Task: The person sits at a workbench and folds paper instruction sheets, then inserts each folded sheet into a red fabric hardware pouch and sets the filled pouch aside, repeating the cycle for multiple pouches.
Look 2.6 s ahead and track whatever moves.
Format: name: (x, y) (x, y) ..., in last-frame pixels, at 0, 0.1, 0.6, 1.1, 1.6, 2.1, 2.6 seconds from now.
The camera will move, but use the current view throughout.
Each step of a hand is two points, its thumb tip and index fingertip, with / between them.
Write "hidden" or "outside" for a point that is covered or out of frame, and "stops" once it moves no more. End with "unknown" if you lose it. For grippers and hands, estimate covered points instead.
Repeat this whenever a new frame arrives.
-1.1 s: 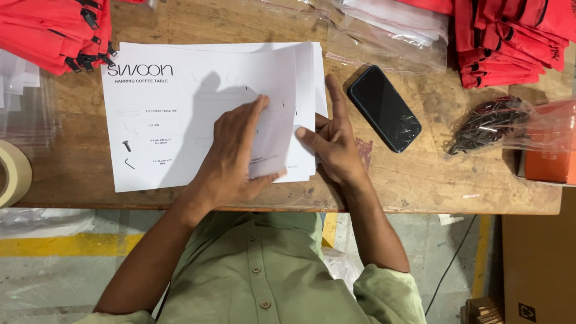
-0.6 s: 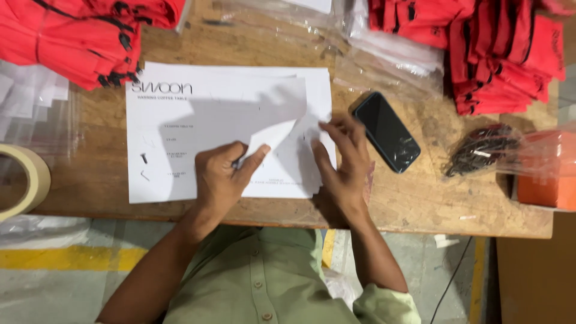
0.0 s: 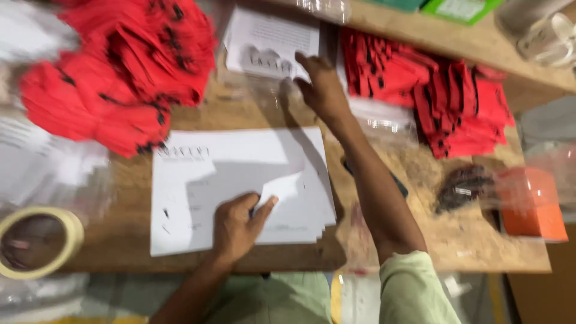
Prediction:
Swoon coffee table instruction sheet: (234, 193) (236, 193) (236, 188) (232, 187) (234, 188) (228, 155) (240, 192)
Swoon care leaflet: (273, 43) (273, 43) (276, 37) (267, 31) (279, 55) (305, 200) (286, 215)
left hand: (273, 200)/(253, 215) (273, 198)/(255, 212) (275, 195)/(259, 209) (273, 195)/(257, 211) (258, 187)/(257, 192) (201, 182)/(194, 164) (246, 217)/(241, 221)
right hand: (296, 82)/(296, 56) (291, 75)/(287, 47) (292, 67)/(285, 59) (291, 57)/(291, 49) (325, 116)/(308, 103) (349, 221)/(349, 220) (338, 206)/(337, 194)

